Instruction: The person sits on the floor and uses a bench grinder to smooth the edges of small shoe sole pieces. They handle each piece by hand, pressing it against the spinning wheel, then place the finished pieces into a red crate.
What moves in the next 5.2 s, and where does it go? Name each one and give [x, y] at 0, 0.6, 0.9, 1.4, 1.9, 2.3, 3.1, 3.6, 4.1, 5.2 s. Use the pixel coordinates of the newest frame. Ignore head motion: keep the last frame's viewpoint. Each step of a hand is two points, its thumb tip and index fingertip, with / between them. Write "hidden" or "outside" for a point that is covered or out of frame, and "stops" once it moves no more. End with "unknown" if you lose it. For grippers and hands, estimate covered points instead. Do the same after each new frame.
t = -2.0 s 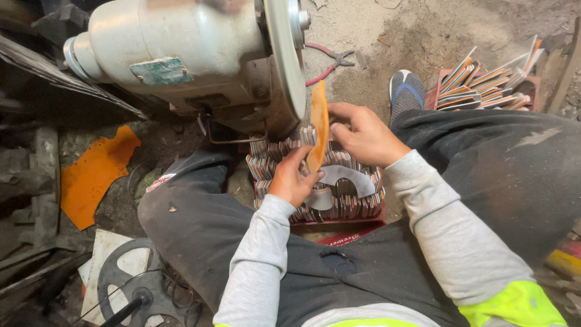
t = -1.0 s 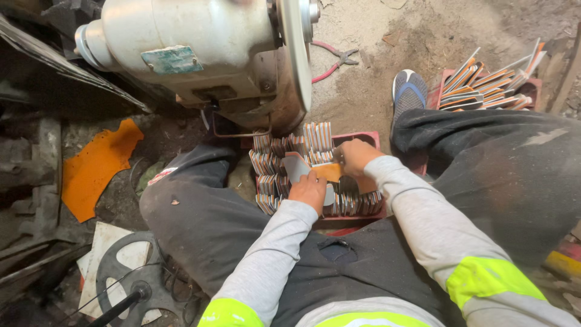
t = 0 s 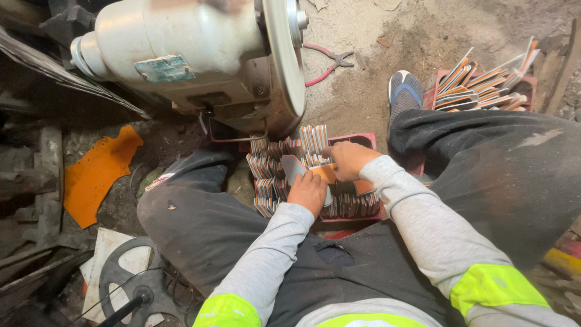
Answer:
orange curved sole piece: [334, 174] [353, 177] stops
grey curved sole piece: [295, 171] [319, 180] [341, 164] [311, 106] [311, 115] [317, 115] [330, 135] [312, 94] [323, 136] [320, 155]
left hand: [319, 191]/[319, 187] [318, 168]/[315, 163] [333, 194]/[344, 185] [322, 144]/[324, 134] [324, 158]/[324, 145] [326, 160]/[322, 142] [327, 176]/[313, 153] [322, 129]/[321, 132] [328, 180]/[316, 159] [332, 191]/[333, 180]
right hand: [339, 172]/[323, 154] [341, 166]/[332, 153] [353, 142]/[346, 128] [323, 116]/[314, 81] [332, 126]/[313, 93] [333, 119]/[320, 95] [348, 130]/[332, 118] [329, 104]/[315, 68] [343, 146]/[323, 130] [335, 163]/[316, 132]

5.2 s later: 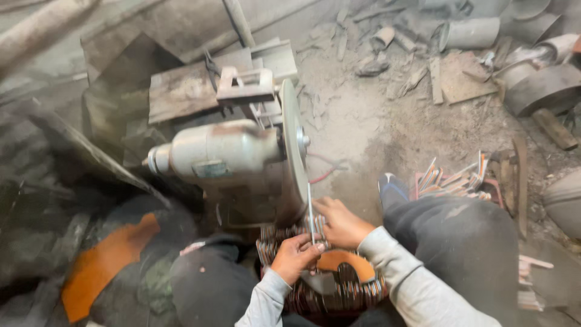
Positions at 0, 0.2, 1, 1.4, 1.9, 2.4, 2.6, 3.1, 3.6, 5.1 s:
grey curved sole piece: [310, 214] [316, 203] [331, 207] [314, 191] [302, 176] [309, 194] [304, 181] [302, 181] [311, 196] [315, 179]
left hand: [321, 245]/[323, 238] [321, 240]/[307, 221] [331, 241]/[305, 198] [332, 227]/[317, 201] [318, 203]/[315, 189] [321, 229]/[299, 204] [323, 213]/[318, 195] [318, 213]/[316, 197] [326, 230]/[303, 202] [327, 212]/[325, 200]
right hand: [323, 222]/[307, 198] [334, 216]/[317, 207] [342, 188]/[340, 183] [318, 169]/[314, 174] [319, 178]/[302, 160] [326, 191]/[311, 182] [315, 182]/[306, 171] [316, 186]/[304, 170] [328, 192]/[314, 185] [316, 200]/[325, 192]

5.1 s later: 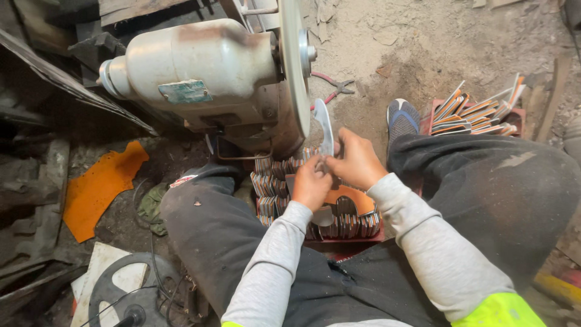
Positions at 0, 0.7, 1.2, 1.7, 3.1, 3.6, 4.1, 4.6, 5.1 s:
orange curved sole piece: [352, 194] [352, 194] [352, 194] [352, 194] [352, 194] [352, 194] [312, 210] [310, 231] [308, 266]
grey curved sole piece: [325, 129] [310, 117] [325, 141] [313, 142] [323, 168] [321, 180] [322, 195] [333, 193] [317, 225]
left hand: [337, 168]/[334, 152] [316, 148]/[320, 143] [326, 178]/[312, 156] [322, 186]/[314, 163] [319, 206]/[306, 184] [298, 188]/[287, 173] [305, 199]/[294, 179] [303, 220]/[295, 195] [295, 206]/[306, 194]
right hand: [325, 156]/[337, 146] [322, 132]/[312, 100] [346, 146]/[331, 131] [326, 157]/[312, 134] [356, 161]/[340, 144] [338, 184]/[341, 178] [343, 196]/[343, 184] [353, 202]/[332, 178] [322, 253]/[314, 226]

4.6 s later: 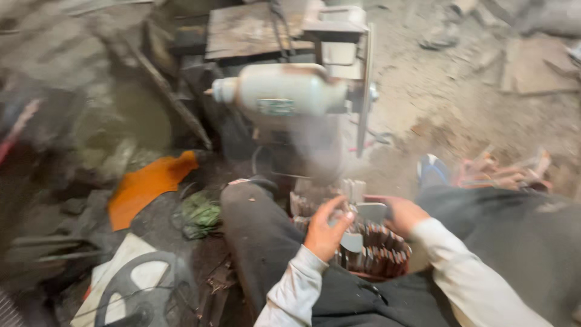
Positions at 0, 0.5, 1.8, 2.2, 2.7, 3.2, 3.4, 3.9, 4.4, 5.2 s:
grey curved sole piece: [370, 212] [361, 226] [350, 217] [342, 209] [349, 230] [357, 254] [360, 264] [368, 249] [360, 256] hidden
left hand: [349, 219]/[342, 201] [342, 209]/[350, 203] [337, 215]/[340, 209] [333, 209]/[339, 202] [328, 208]/[335, 204] [351, 210]/[359, 206] [363, 217]/[373, 212] [365, 235]/[375, 237] [365, 233]/[372, 244] [361, 233]/[367, 243]
right hand: [387, 222]/[371, 199] [366, 245]/[361, 221] [356, 251]/[359, 230] [357, 246]/[362, 215] [349, 244]/[351, 213] [354, 251]/[353, 240] [363, 265]/[362, 253] [360, 287]/[357, 271] [359, 286]/[356, 279] [358, 285]/[354, 277]

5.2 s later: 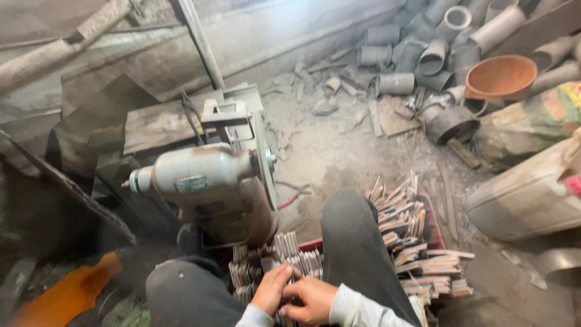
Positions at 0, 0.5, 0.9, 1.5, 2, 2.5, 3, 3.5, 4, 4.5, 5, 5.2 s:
grey curved sole piece: hidden hidden hidden [289, 285] [286, 291] [388, 199] [395, 242] [378, 248] hidden hidden hidden hidden
grey curved sole piece: [269, 264] [269, 264] [269, 264] [269, 264] [269, 264] [269, 264] [269, 264] [269, 264] [269, 264] [276, 262] [287, 227] [299, 211]
left hand: [289, 271]/[297, 279] [288, 269]/[296, 277] [289, 269]/[297, 277] [288, 269]/[295, 280] [274, 261]/[282, 266] [278, 254]/[277, 240] [276, 274]/[281, 274] [288, 277]/[290, 276] [252, 241]/[254, 240] [253, 240]/[249, 238] [290, 270]/[275, 244] [306, 252]/[299, 231]
right hand: [284, 316]/[283, 311] [285, 313]/[282, 307] [286, 313]/[283, 307] [287, 317]/[286, 312] [285, 309]/[290, 283] [392, 220]/[399, 205] [402, 248]/[402, 240] [380, 259]/[376, 258] [402, 203]/[394, 199] [282, 279]/[283, 275] [287, 245]/[293, 221] [298, 228]/[300, 195]

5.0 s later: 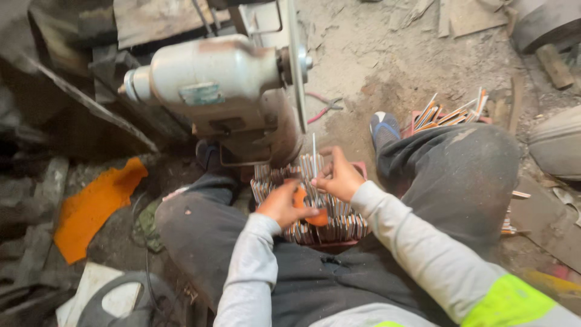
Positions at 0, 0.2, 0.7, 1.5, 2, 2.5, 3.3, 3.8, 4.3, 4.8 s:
grey curved sole piece: [314, 162] [332, 144] [314, 125] [317, 124] [314, 144] [317, 122] [321, 150] [311, 124] [319, 150] [311, 119]
left hand: [317, 210]/[298, 179] [336, 192]/[328, 167] [322, 155]/[318, 147] [326, 166]/[320, 153] [327, 186]/[324, 168] [324, 152]/[323, 144] [321, 189]/[311, 169] [317, 151]/[319, 145] [322, 189]/[311, 170] [318, 144]/[319, 142]
right hand: [314, 182]/[321, 154] [331, 165]/[336, 124] [324, 134]/[314, 105] [330, 137]/[319, 116] [327, 155]/[315, 137] [329, 134]/[318, 109] [343, 160]/[328, 150] [319, 137]/[312, 114] [338, 160]/[324, 145] [319, 129]/[311, 104]

